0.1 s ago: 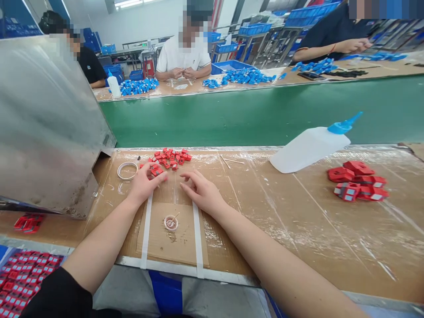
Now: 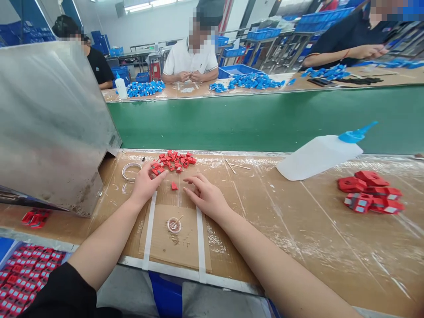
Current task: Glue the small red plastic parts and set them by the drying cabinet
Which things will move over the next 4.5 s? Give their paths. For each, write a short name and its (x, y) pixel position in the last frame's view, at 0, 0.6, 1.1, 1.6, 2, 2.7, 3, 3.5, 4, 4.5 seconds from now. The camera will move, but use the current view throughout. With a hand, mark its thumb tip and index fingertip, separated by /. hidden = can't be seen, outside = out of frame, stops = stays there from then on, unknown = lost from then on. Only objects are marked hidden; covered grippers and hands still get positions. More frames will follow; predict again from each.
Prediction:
red plastic toy car body: (157, 170) (167, 179) (173, 186) (173, 185) (177, 187) (181, 189) (181, 192) (179, 188) (180, 193) (180, 194)
small red plastic piece: (174, 186) (184, 188) (194, 189) (189, 183) (181, 187) hidden hidden hidden hidden hidden
left hand: (167, 172)/(161, 167) (178, 185)/(173, 172) (179, 193)/(179, 177) (180, 193)/(178, 176) (181, 194)/(180, 180) (179, 195)/(185, 181) (181, 197)/(186, 183) (184, 200)/(186, 181) (185, 203)/(189, 186) (185, 204)/(191, 187)
right hand: (186, 189)/(183, 182) (187, 188)/(178, 186) (191, 183)/(190, 184) (188, 187)/(185, 178) (182, 187)/(180, 189) (182, 189)/(179, 178) (184, 189)/(178, 186) (185, 185)/(177, 183) (184, 189)/(176, 191) (184, 191)/(178, 194)

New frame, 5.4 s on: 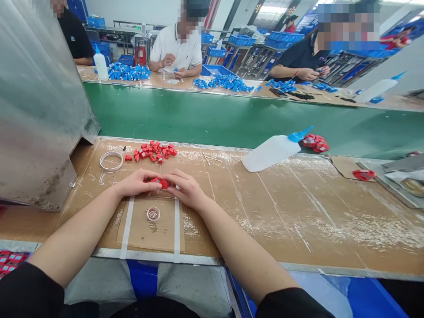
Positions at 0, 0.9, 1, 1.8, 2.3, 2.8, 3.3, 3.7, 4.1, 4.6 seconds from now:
red plastic toy car body: (160, 183) (173, 174) (176, 175) (178, 177) (175, 179) (190, 183) (238, 188) (327, 215) stops
thin wooden glue stick: hidden hidden hidden hidden hidden hidden hidden hidden (154, 210) (163, 192)
red plastic part: hidden hidden hidden hidden hidden (149, 169) (148, 171) (141, 168) (150, 172) (154, 181)
left hand: (162, 187)/(164, 187) (167, 177)/(168, 169) (169, 179)/(169, 171) (169, 178)/(162, 182) (171, 189)/(171, 168) (153, 171)/(160, 155) (160, 177)/(156, 165) (153, 167)/(151, 168) (158, 178)/(155, 165) (161, 189)/(158, 182)
right hand: (165, 186)/(158, 178) (160, 180)/(158, 166) (162, 179)/(159, 166) (159, 179)/(168, 174) (154, 183)/(169, 183) (169, 181)/(168, 168) (229, 188)/(242, 197) (169, 183)/(180, 194) (153, 210)/(168, 213) (167, 185)/(179, 195)

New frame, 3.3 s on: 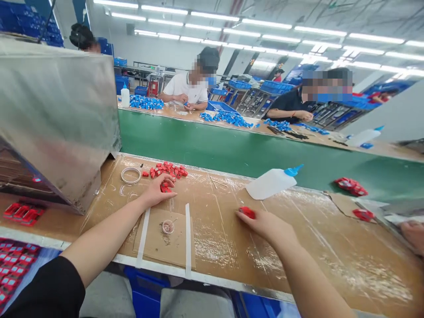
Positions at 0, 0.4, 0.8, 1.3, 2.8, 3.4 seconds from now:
red plastic toy car body: (247, 213) (329, 245) stops
thin wooden glue stick: hidden hidden (172, 222) (181, 207) (179, 197) (181, 211)
red plastic part: (166, 186) (161, 183) (168, 188) (171, 196) stops
left hand: (178, 194)/(173, 182) (173, 183)/(169, 184) (174, 194)/(172, 183) (176, 205)/(173, 198) (171, 206)/(179, 195) (171, 203)/(178, 190)
right hand: (238, 212)/(251, 223) (187, 199)/(195, 211) (172, 222)/(184, 227) (185, 200)/(194, 211) (182, 194)/(189, 204) (183, 203)/(194, 212)

